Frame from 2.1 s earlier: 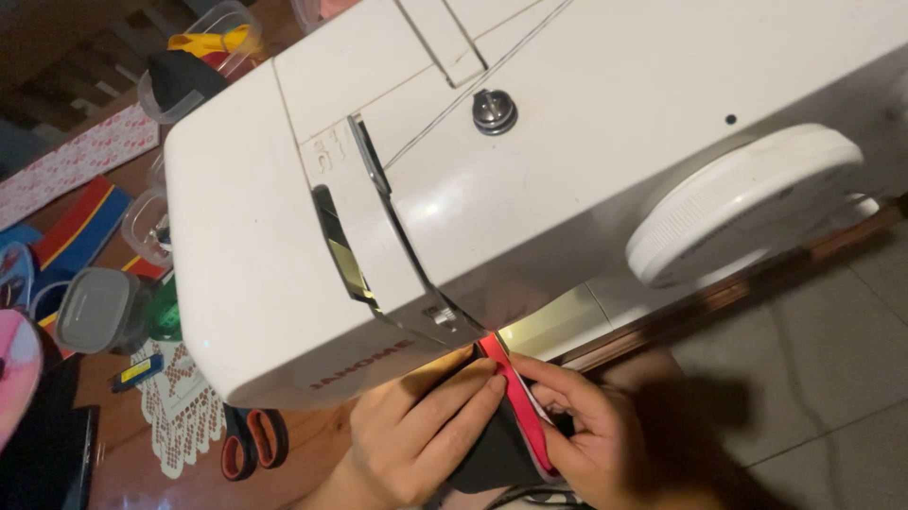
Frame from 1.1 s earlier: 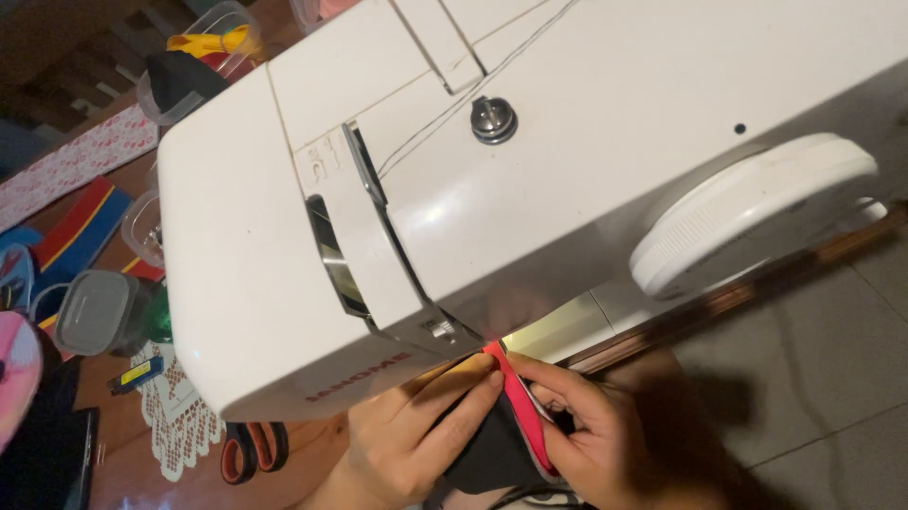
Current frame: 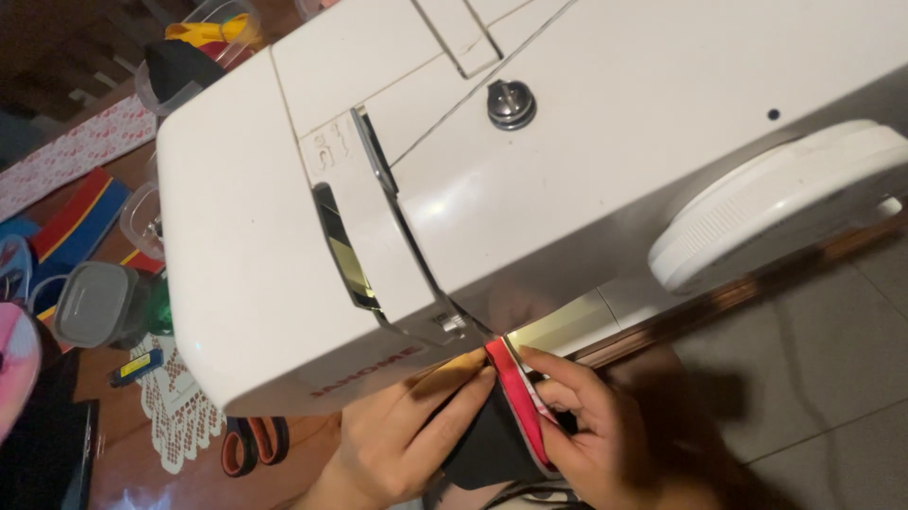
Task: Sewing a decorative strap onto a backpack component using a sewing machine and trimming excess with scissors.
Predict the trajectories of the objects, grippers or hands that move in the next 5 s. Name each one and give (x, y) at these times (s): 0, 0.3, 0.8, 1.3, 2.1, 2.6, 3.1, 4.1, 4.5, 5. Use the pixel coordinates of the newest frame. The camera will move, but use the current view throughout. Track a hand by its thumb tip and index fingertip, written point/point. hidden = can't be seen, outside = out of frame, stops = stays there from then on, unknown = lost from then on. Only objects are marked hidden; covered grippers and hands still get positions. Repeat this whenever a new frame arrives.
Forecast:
black fabric panel with red zipper strip: (505, 425) (505, 423) (505, 421) (501, 420) (494, 417) (502, 416) (503, 415) (495, 409) (491, 405) (498, 409)
left hand: (464, 410)/(488, 371) (457, 408)/(487, 366) (459, 407)/(492, 364) (458, 412)/(486, 363) (462, 409)/(469, 354) (456, 408)/(488, 363) (471, 407)/(490, 364) (452, 393)/(479, 349) (436, 382)/(469, 344) (454, 400)/(478, 355)
right hand: (527, 410)/(524, 352) (524, 415)/(523, 361) (527, 414)/(520, 360) (529, 408)/(518, 353) (527, 397)/(514, 345) (513, 419)/(525, 353) (509, 413)/(518, 353) (513, 397)/(512, 345) (516, 385)/(507, 339) (508, 408)/(520, 340)

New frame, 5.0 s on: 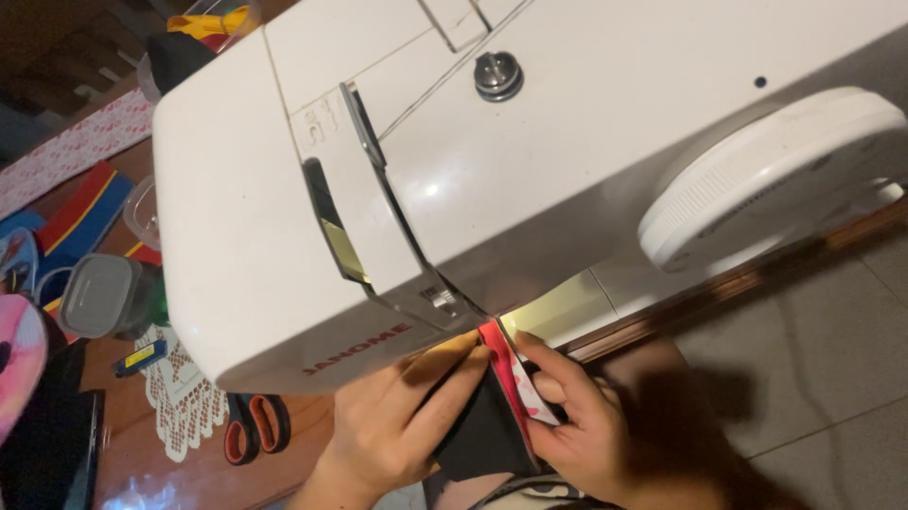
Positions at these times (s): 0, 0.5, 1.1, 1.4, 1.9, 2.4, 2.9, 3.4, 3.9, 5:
left hand: (455, 395)/(480, 351) (475, 400)/(493, 367) (471, 400)/(493, 359) (459, 396)/(488, 352) (447, 382)/(476, 338) (441, 382)/(465, 336) (465, 397)/(487, 361) (475, 394)/(492, 362) (468, 395)/(491, 355) (443, 378)/(469, 334)
right hand: (510, 403)/(522, 336) (512, 399)/(519, 343) (511, 397)/(517, 341) (513, 390)/(514, 337) (513, 386)/(514, 333) (514, 384)/(510, 332) (512, 393)/(516, 342) (509, 397)/(516, 342) (509, 392)/(517, 338) (515, 389)/(512, 339)

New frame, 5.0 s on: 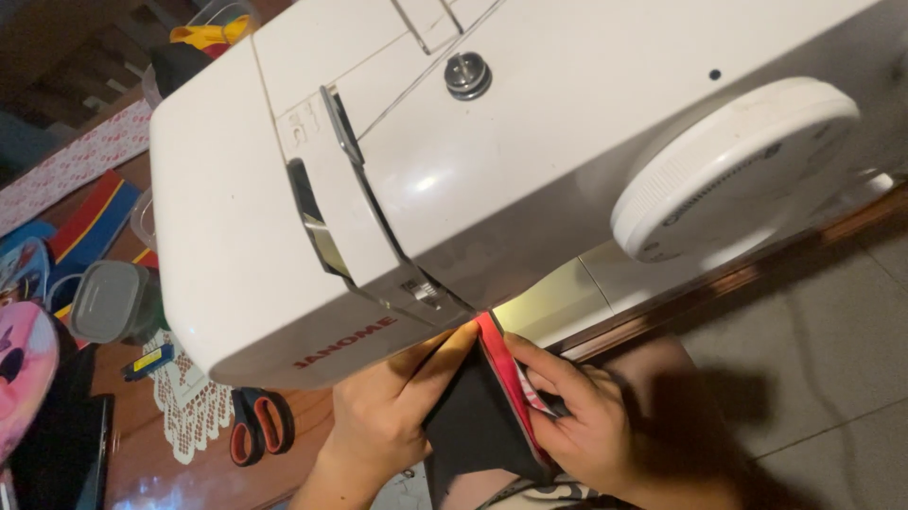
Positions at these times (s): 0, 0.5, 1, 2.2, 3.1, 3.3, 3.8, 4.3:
black fabric panel with red zipper strip: (490, 404) (504, 407) (509, 406) (502, 403) (504, 417) (509, 417) (512, 428) (513, 426)
left hand: (443, 376)/(468, 332) (468, 404)/(491, 371) (477, 396)/(496, 373) (468, 405)/(487, 347) (463, 400)/(489, 354) (472, 410)/(500, 378) (490, 428)/(506, 402) (489, 426)/(510, 396)
right hand: (516, 388)/(512, 337) (513, 398)/(519, 343) (515, 390)/(516, 341) (515, 393)/(520, 339) (517, 397)/(527, 341) (533, 408)/(535, 337) (527, 416)/(521, 357) (522, 416)/(522, 358)

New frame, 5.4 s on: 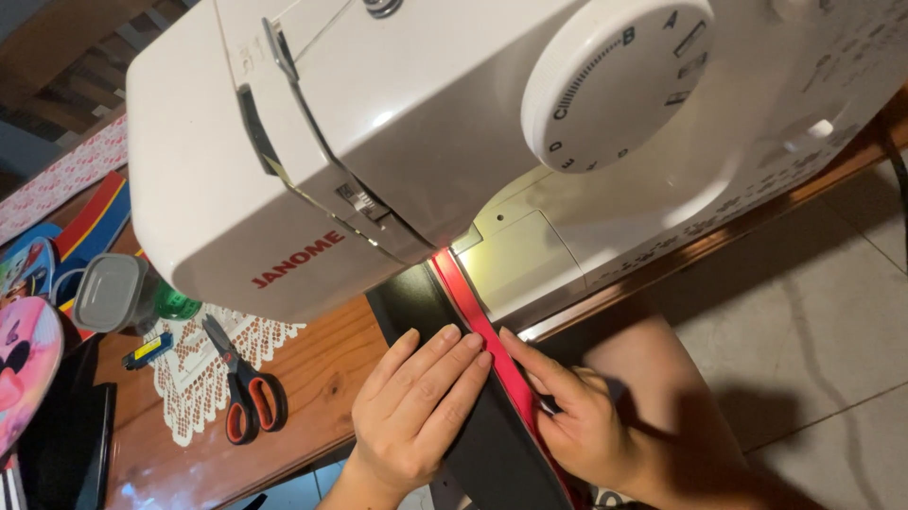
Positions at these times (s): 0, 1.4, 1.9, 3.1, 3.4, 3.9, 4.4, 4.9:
left hand: (455, 402)/(488, 356) (444, 381)/(465, 331) (443, 379)/(465, 331) (480, 405)/(500, 341) (494, 418)/(498, 343) (463, 416)/(486, 346) (463, 413)/(488, 344) (474, 416)/(486, 343)
right hand: (513, 388)/(512, 335) (525, 376)/(505, 329) (511, 378)/(506, 323) (540, 437)/(567, 461) (536, 434)/(542, 428) (531, 399)/(523, 343) (528, 402)/(523, 347) (537, 397)/(526, 345)

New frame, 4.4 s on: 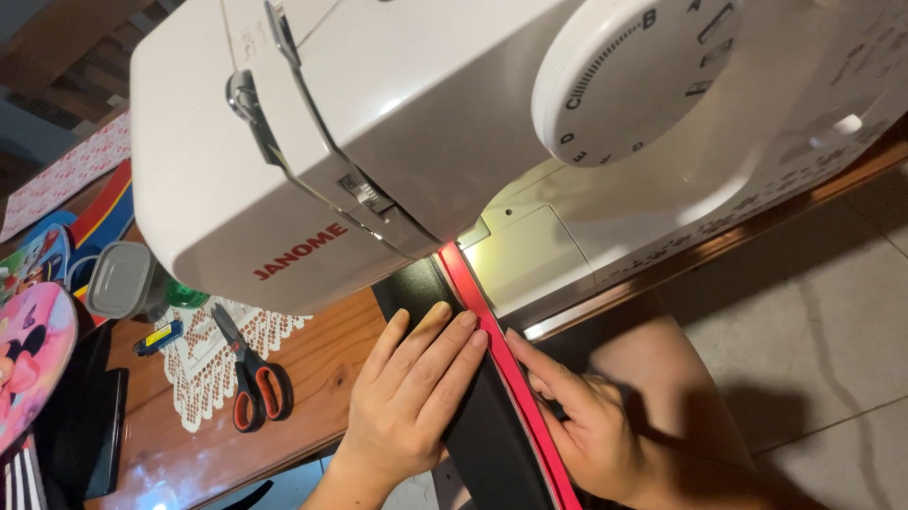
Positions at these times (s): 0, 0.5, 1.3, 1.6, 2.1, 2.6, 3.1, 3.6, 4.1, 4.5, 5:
left hand: (456, 402)/(483, 335) (465, 406)/(481, 334) (468, 389)/(469, 317) (456, 371)/(465, 309) (453, 368)/(457, 305) (444, 367)/(463, 309) (450, 359)/(459, 301) (460, 360)/(454, 287) (456, 357)/(449, 290) (451, 377)/(461, 320) (469, 382)/(461, 315)
right hand: (524, 395)/(520, 339) (534, 390)/(524, 338) (523, 380)/(515, 330) (519, 374)/(512, 323) (513, 372)/(507, 319) (513, 376)/(507, 319) (513, 369)/(503, 316) (507, 363)/(501, 311) (506, 361)/(499, 307) (510, 377)/(504, 317) (512, 372)/(504, 316)

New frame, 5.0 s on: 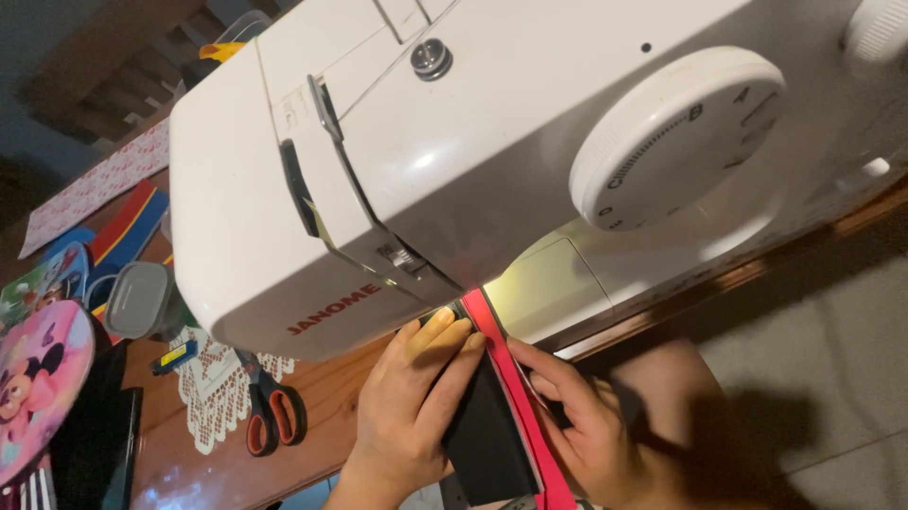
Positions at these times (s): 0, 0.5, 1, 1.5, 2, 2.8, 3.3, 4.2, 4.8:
black fabric panel with red zipper strip: (498, 401) (490, 395) (486, 389) (498, 386) (498, 382) (501, 380) (504, 380) (498, 370) (491, 367)
left hand: (483, 407)/(474, 339) (476, 398)/(469, 326) (472, 387)/(465, 313) (510, 459)/(491, 364) (519, 456)/(496, 368) (519, 452)/(498, 362) (525, 448)/(497, 357) (503, 424)/(488, 332) (499, 406)/(478, 325)
right hand: (525, 397)/(517, 340) (521, 394)/(515, 336) (513, 392)/(516, 330) (533, 420)/(523, 351) (548, 404)/(524, 358) (545, 412)/(523, 364) (545, 411)/(523, 360) (540, 394)/(523, 346) (531, 388)/(517, 342)

